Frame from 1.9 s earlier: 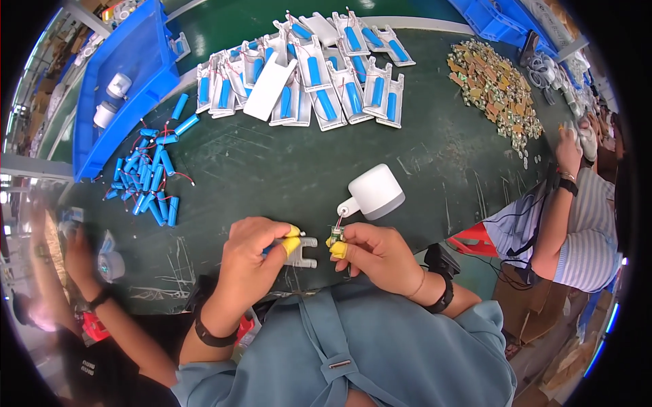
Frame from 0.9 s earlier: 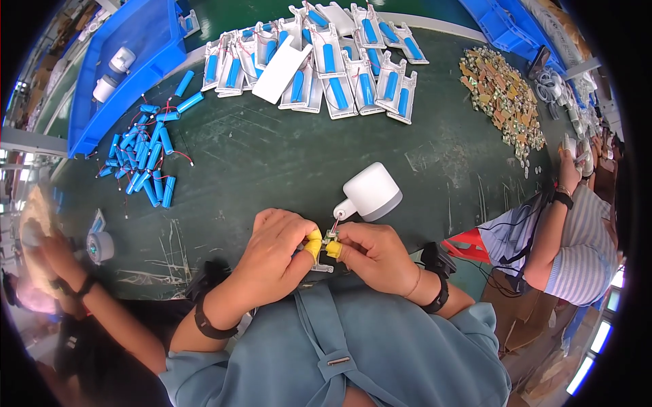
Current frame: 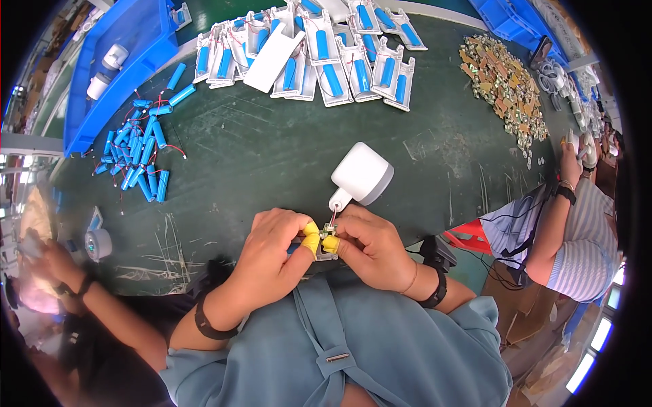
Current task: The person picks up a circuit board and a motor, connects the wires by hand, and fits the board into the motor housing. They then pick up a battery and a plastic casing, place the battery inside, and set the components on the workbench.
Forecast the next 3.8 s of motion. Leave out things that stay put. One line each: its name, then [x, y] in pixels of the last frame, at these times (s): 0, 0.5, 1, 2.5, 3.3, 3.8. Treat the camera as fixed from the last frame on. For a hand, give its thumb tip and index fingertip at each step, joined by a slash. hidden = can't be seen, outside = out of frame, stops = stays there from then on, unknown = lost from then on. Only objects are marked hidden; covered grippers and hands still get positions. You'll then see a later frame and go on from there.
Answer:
white fan motor head with wired circuit board: [362, 174] [357, 178] [352, 180] [302, 186] [116, 199] [66, 224]
white plastic casing with blue battery: [306, 250] [304, 255] [303, 257] [264, 253] [96, 224] [63, 195]
left hand: [302, 247]/[310, 232] [301, 250]/[307, 233] [300, 250]/[310, 230] [283, 254]/[296, 239] [62, 228]/[60, 216] [132, 184]/[129, 169]
right hand: [337, 242]/[331, 235] [335, 245]/[333, 238] [336, 244]/[330, 235] [320, 257]/[309, 249] [342, 253]/[330, 245] [342, 250]/[329, 242]

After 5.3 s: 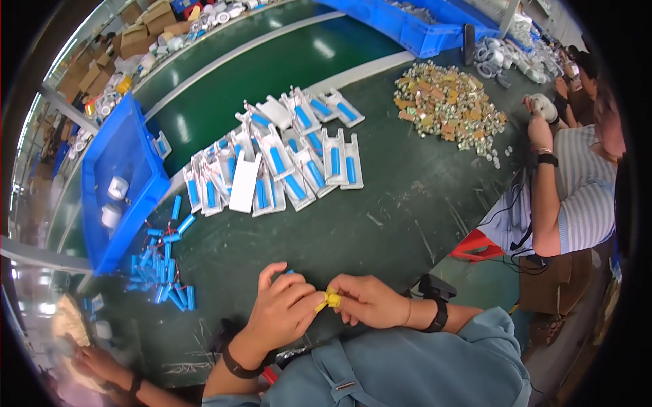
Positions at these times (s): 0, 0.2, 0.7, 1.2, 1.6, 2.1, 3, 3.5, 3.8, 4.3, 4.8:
white fan motor head with wired circuit board: hidden hidden hidden hidden [363, 218] [363, 218] [373, 175] [318, 241] [294, 245] [303, 244] [291, 253]
blue cylindrical battery: [289, 274] hidden hidden hidden hidden hidden hidden [264, 268] [266, 268] [270, 270] [274, 275]
left hand: [312, 305]/[319, 299] [312, 302]/[318, 293] [317, 304]/[322, 291] [320, 290]/[322, 279] [322, 294]/[322, 287] [290, 283]/[289, 273] [293, 283]/[288, 270] [289, 291]/[288, 277] [293, 295]/[293, 280] [294, 298]/[294, 283] [298, 302]/[297, 291]
right hand: [335, 302]/[330, 299] [335, 302]/[329, 293] [338, 301]/[331, 299] [337, 283]/[330, 283] [338, 282]/[333, 282] [312, 275]/[305, 267] [397, 206]/[394, 192] [339, 271]/[330, 273] [317, 289]/[308, 294] [318, 294]/[311, 299] [320, 299]/[310, 296]

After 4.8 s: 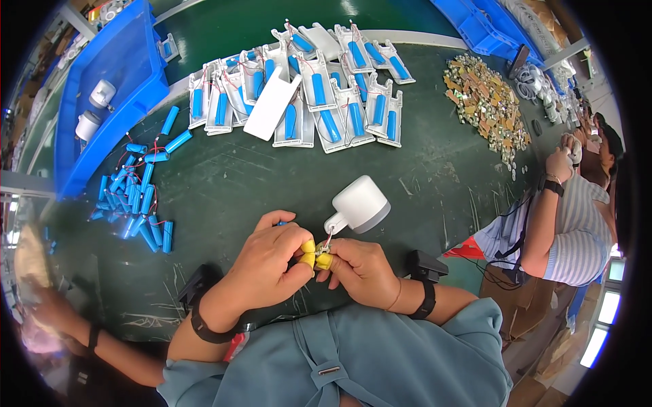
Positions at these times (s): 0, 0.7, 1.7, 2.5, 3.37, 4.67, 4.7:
white fan motor head with wired circuit board: [361, 205] [326, 253] [328, 216] [326, 205] hidden hidden hidden
blue cylindrical battery: [282, 224] hidden [256, 233] hidden hidden hidden hidden
left hand: [305, 260]/[308, 248] [324, 251]/[320, 247] [314, 270]/[312, 264] [280, 265]/[290, 253] [139, 279]/[131, 246] [176, 60]/[174, 64] [175, 61]/[172, 64]
right hand: [327, 260]/[315, 255] [337, 248]/[330, 255] [335, 260]/[322, 268] [314, 269]/[305, 268] [324, 280]/[310, 274] [306, 285]/[295, 282] [305, 285]/[294, 281]

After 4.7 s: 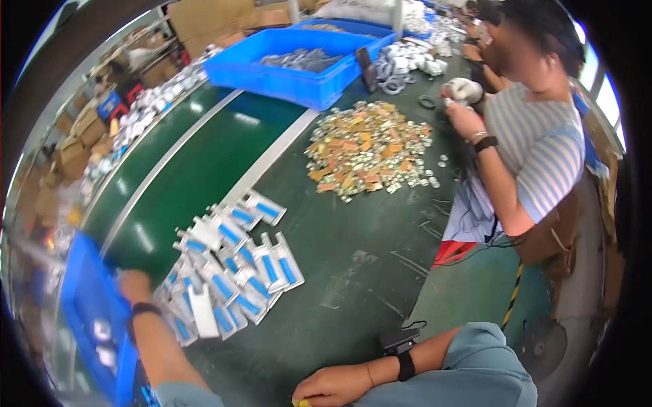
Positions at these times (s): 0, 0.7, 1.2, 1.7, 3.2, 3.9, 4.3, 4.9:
white fan motor head with wired circuit board: hidden hidden hidden hidden [288, 243] [303, 306] [311, 338] [306, 340]
white plastic casing with blue battery: hidden [185, 315] [258, 385] [283, 358] [278, 376] [281, 377] [279, 385] [286, 380]
left hand: [139, 273]/[138, 275] [195, 333]/[180, 319] [238, 389]/[231, 378] [281, 372]/[276, 366] [277, 385]/[277, 378] [280, 385]/[273, 376] [280, 387]/[271, 384] [287, 391]/[281, 386]
right hand: [306, 405]/[299, 404] [307, 402]/[296, 401] [321, 393]/[306, 394] [318, 375]/[310, 377] [300, 328]/[291, 312] [296, 245]/[300, 249] [311, 371]/[307, 370] [302, 382]/[299, 380]

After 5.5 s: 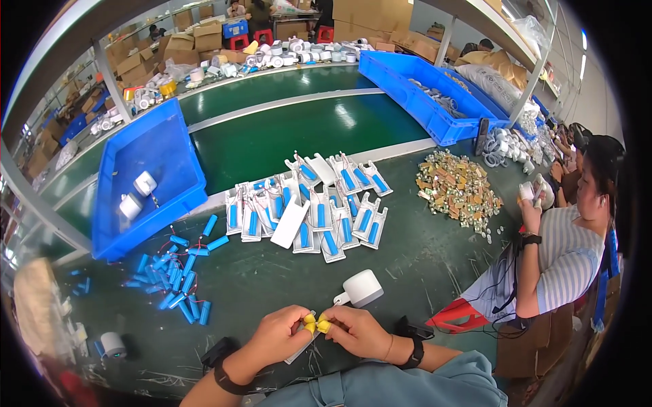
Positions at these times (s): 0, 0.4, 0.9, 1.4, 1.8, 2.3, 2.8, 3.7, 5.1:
white fan motor head with wired circuit board: [362, 288] [376, 281] [343, 282] [344, 284] [340, 288] [341, 287] [338, 289] [316, 296] [104, 327]
white plastic casing with blue battery: [300, 344] [300, 344] [298, 339] [296, 348] [292, 356] [297, 356] [291, 357] [279, 355] [102, 353]
left hand: [308, 330]/[310, 317] [307, 330]/[306, 318] [298, 324]/[302, 309] [301, 334]/[303, 320] [301, 336]/[303, 325] [302, 336]/[306, 325] [297, 336]/[301, 325] [286, 340]/[293, 329] [286, 331]/[296, 312]
right hand: [329, 327]/[322, 320] [360, 326]/[358, 315] [321, 326]/[315, 327] [323, 329]/[316, 329] [325, 332]/[317, 328] [325, 331]/[318, 327] [322, 333]/[312, 329] [315, 338]/[303, 335] [369, 284]/[364, 271]

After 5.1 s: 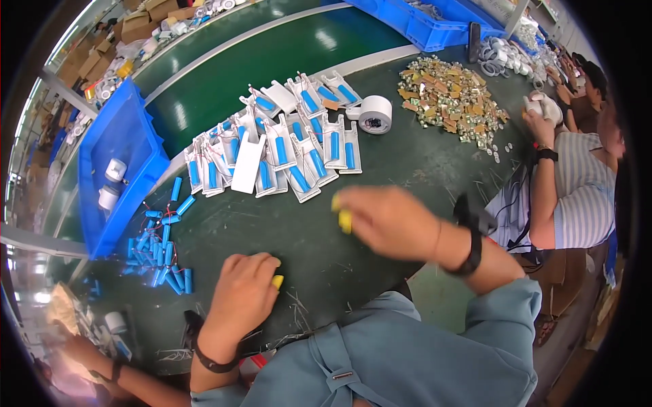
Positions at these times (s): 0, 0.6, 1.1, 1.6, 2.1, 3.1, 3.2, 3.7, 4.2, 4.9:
white fan motor head with wired circuit board: [375, 114] [383, 153] [389, 187] [358, 224] [362, 223] [356, 227] [356, 226] [351, 230] [351, 232] [345, 233]
white plastic casing with blue battery: [316, 162] [316, 162] [316, 162] [335, 184] [275, 238] [278, 260] [283, 263] [293, 268] [295, 271] [299, 274]
left hand: [268, 284]/[273, 263] [283, 262]/[286, 240] [305, 222]/[303, 205] [299, 209]/[299, 192] [242, 230]/[252, 219] [270, 261]/[282, 249] [272, 264]/[281, 253] [298, 280]/[300, 266] [302, 283]/[303, 267] [308, 282]/[306, 270]
right hand: [352, 219]/[343, 204] [369, 107]/[366, 106] [380, 228]/[370, 229] [330, 268]/[323, 263] [331, 268]/[322, 263] [329, 272]/[322, 269] [329, 273]/[321, 268] [331, 276]/[321, 270] [332, 276]/[327, 268] [336, 274]/[329, 267]

